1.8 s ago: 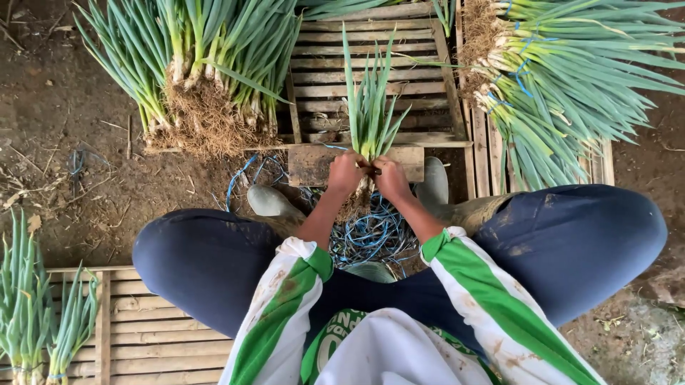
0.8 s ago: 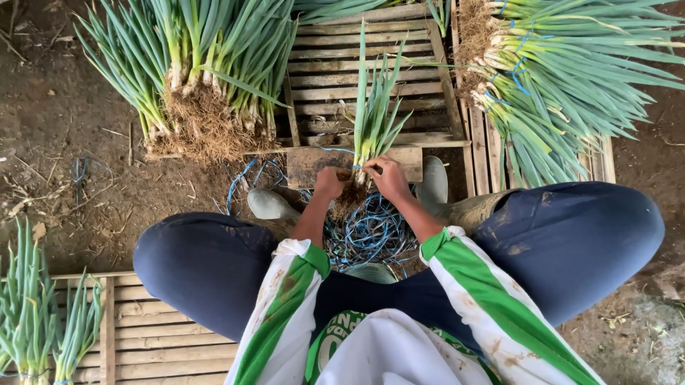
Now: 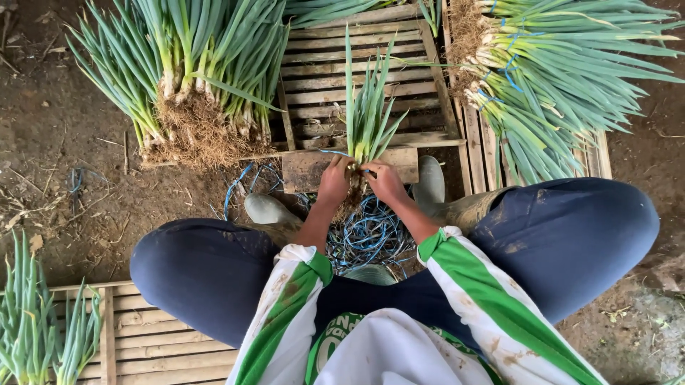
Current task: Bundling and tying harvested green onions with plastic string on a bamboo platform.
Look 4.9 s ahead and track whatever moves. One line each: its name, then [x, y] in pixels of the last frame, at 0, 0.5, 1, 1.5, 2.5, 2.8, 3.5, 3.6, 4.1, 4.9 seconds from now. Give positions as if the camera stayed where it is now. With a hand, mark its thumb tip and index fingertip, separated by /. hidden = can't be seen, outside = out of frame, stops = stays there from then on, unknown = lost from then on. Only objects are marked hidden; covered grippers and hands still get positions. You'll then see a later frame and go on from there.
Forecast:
blue plastic string: [345, 156] [346, 152] [349, 154] [364, 159] [363, 170] [363, 170] [362, 171] [363, 171] [362, 170] [356, 163]
left hand: [348, 169]/[353, 161] [352, 168]/[357, 164] [355, 171]/[359, 168] [354, 171]/[356, 163] [355, 168]/[361, 167] [356, 166]/[362, 166] [348, 171]/[352, 170] [348, 171]/[352, 171] [349, 181]/[347, 175] [342, 161]/[348, 160]
right hand: [364, 170]/[359, 166] [363, 172]/[360, 166] [363, 171]/[365, 164] [367, 171]/[363, 164] [365, 178]/[365, 170] [367, 172]/[367, 168] [378, 174]/[375, 172] [378, 172]/[375, 171] [377, 165]/[372, 165] [372, 161]/[374, 162]

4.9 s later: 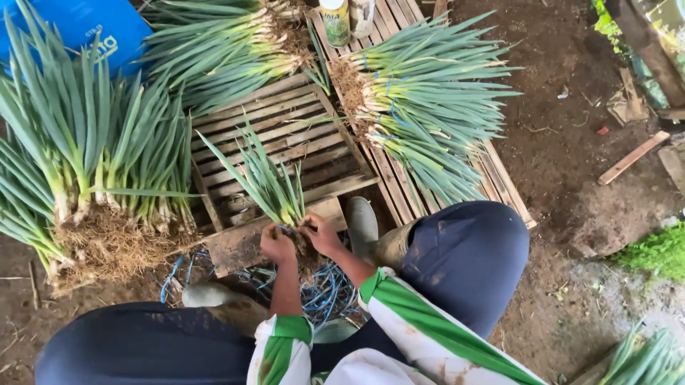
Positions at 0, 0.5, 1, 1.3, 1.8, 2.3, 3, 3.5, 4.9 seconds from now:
left hand: [274, 229]/[279, 227] [281, 226]/[287, 223] [294, 222]/[297, 224] [291, 226]/[295, 224] [285, 225]/[291, 224] [294, 226]/[302, 225] [297, 227]/[307, 226] [301, 228]/[306, 226] [300, 232]/[301, 228]
right hand: [299, 223]/[302, 224] [305, 227]/[306, 226] [309, 220]/[306, 220] [306, 220]/[307, 218] [303, 219]/[302, 217] [313, 214]/[314, 215] [317, 212]/[317, 213] [315, 215]/[314, 213] [317, 214]/[318, 219]

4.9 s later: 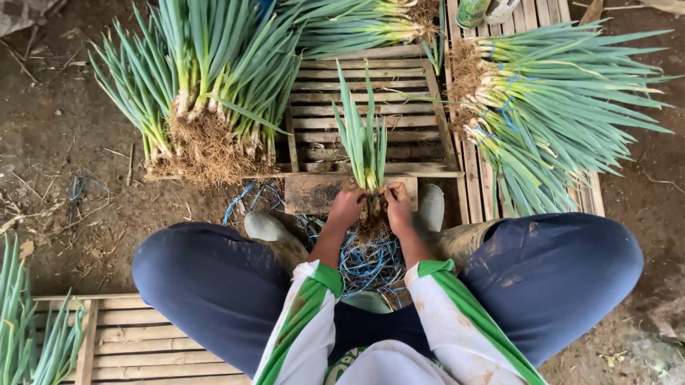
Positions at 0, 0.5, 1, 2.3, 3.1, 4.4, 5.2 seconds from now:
left hand: [364, 198]/[366, 195] [359, 200]/[360, 195] [358, 188]/[359, 184] [373, 186]/[374, 184] [372, 188]/[371, 187] [374, 191]/[373, 190] [376, 195]/[374, 191]

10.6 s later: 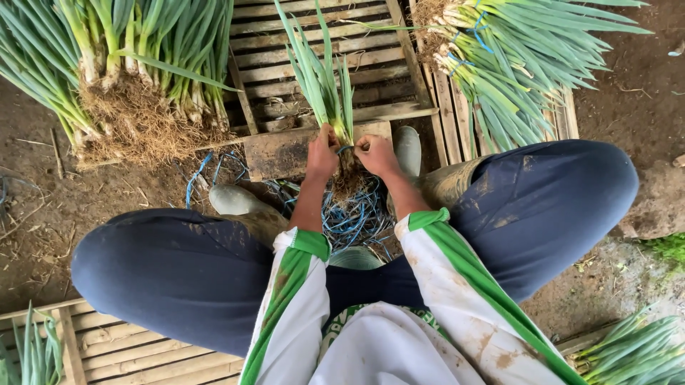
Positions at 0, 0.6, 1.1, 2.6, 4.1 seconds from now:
small bunch of green onions: [333, 109] [334, 112] [324, 120] [379, 86] [542, 83]
blue plastic string: [345, 149] [339, 150] [326, 153] [349, 149] [504, 66]
left hand: [330, 146]/[335, 139] [302, 138]/[307, 137] [339, 146]/[312, 148] [361, 158]/[339, 139] [347, 157]/[323, 124]
right hand: [355, 147]/[355, 146] [340, 155]/[356, 145] [330, 161]/[339, 156] [353, 124]/[365, 104] [521, 55]/[498, 90]

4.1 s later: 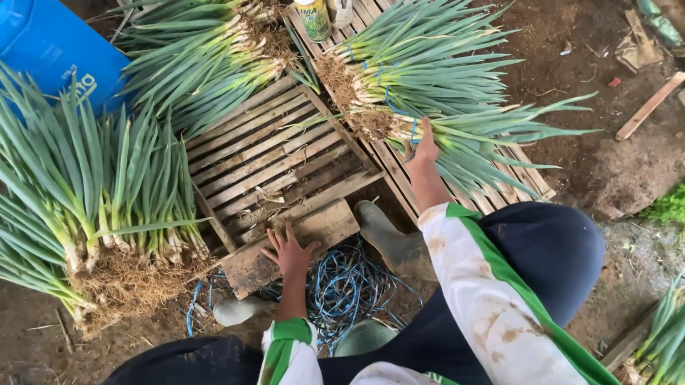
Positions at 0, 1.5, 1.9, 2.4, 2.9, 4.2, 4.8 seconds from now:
small bunch of green onions: [455, 128] [417, 143] stops
blue plastic string: [414, 130] [389, 135] stops
blue plastic string: hidden hidden hidden hidden [276, 281] [237, 296] [238, 262]
left hand: [319, 243]/[288, 222] [198, 218]/[184, 194] [198, 226]/[178, 206] [209, 229]/[188, 210] [211, 228]/[190, 212] [223, 253]/[222, 241] [229, 265]/[224, 286]
right hand: [424, 116]/[425, 143] [287, 238]/[290, 245] [334, 281]/[310, 281] [316, 282]/[324, 285] [279, 281]/[267, 278] [249, 293]/[256, 292] [243, 266]/[245, 264]

